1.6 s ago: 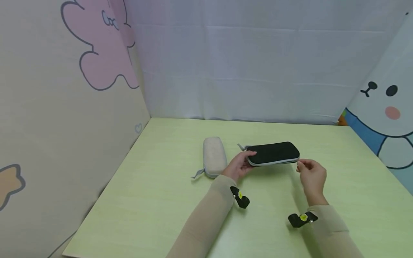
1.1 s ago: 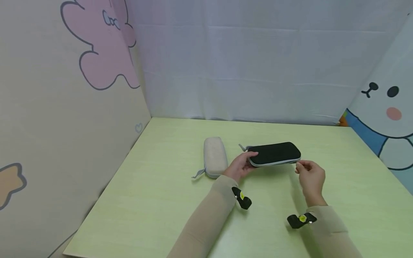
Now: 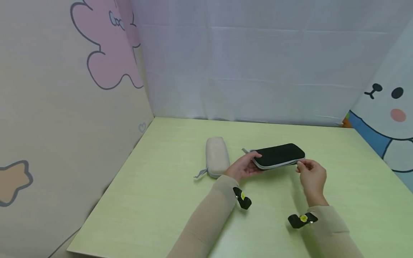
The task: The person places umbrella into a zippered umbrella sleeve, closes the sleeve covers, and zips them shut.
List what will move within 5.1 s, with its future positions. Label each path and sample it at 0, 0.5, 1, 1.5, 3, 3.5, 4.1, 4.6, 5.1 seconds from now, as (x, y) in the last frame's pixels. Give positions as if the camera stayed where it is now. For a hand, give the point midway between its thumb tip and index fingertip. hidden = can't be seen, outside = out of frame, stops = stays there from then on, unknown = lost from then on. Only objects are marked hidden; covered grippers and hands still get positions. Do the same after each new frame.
black zippered umbrella case: (279, 156) (279, 157) (278, 155) (278, 154) (277, 153) (276, 152) (272, 151) (273, 154) (268, 152)
right hand: (298, 162) (296, 163) (291, 163) (289, 163) (283, 164) (280, 165) (281, 165) (284, 162) (286, 163)

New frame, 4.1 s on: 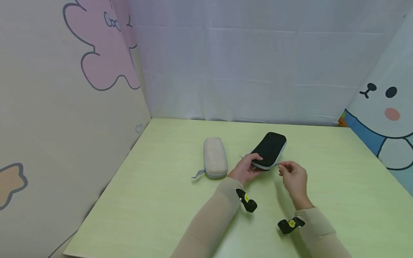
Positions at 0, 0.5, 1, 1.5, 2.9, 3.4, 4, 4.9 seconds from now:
black zippered umbrella case: (269, 151) (269, 154) (265, 153) (263, 152) (262, 153) (259, 154) (259, 154) (256, 153)

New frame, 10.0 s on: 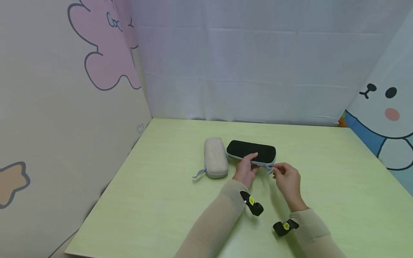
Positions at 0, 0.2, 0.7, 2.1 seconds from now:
black zippered umbrella case: (251, 153) (251, 153) (251, 153) (261, 158)

